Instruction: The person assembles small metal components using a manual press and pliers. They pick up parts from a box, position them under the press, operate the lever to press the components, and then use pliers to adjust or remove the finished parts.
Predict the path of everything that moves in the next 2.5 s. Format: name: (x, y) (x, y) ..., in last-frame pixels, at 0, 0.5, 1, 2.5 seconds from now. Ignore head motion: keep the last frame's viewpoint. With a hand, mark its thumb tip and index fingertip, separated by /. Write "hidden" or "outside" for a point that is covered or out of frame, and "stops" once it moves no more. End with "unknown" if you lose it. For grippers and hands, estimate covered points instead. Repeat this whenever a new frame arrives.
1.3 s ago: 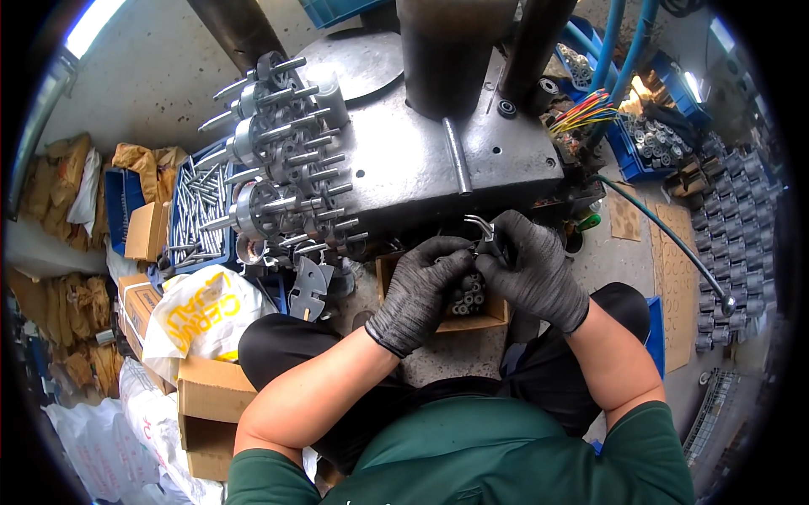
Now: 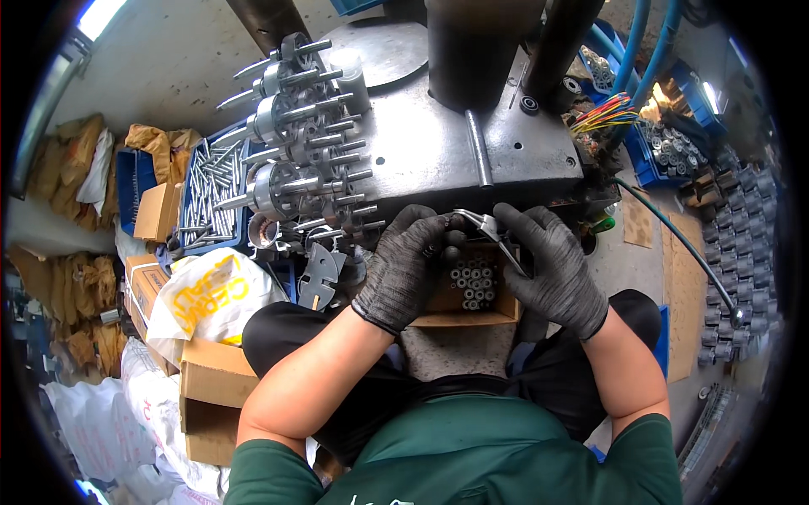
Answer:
bent-nose metal pliers: (489, 227) (478, 234) (469, 222) (381, 209)
small dark retaining ring: (456, 215) (441, 223) (429, 204) (353, 173)
left hand: (442, 218)/(439, 219) (435, 220)/(434, 223) (412, 215)/(419, 219) (271, 204)/(297, 208)
right hand: (514, 267)/(499, 205) (517, 257)/(489, 216) (500, 259)/(476, 206) (389, 261)/(371, 195)

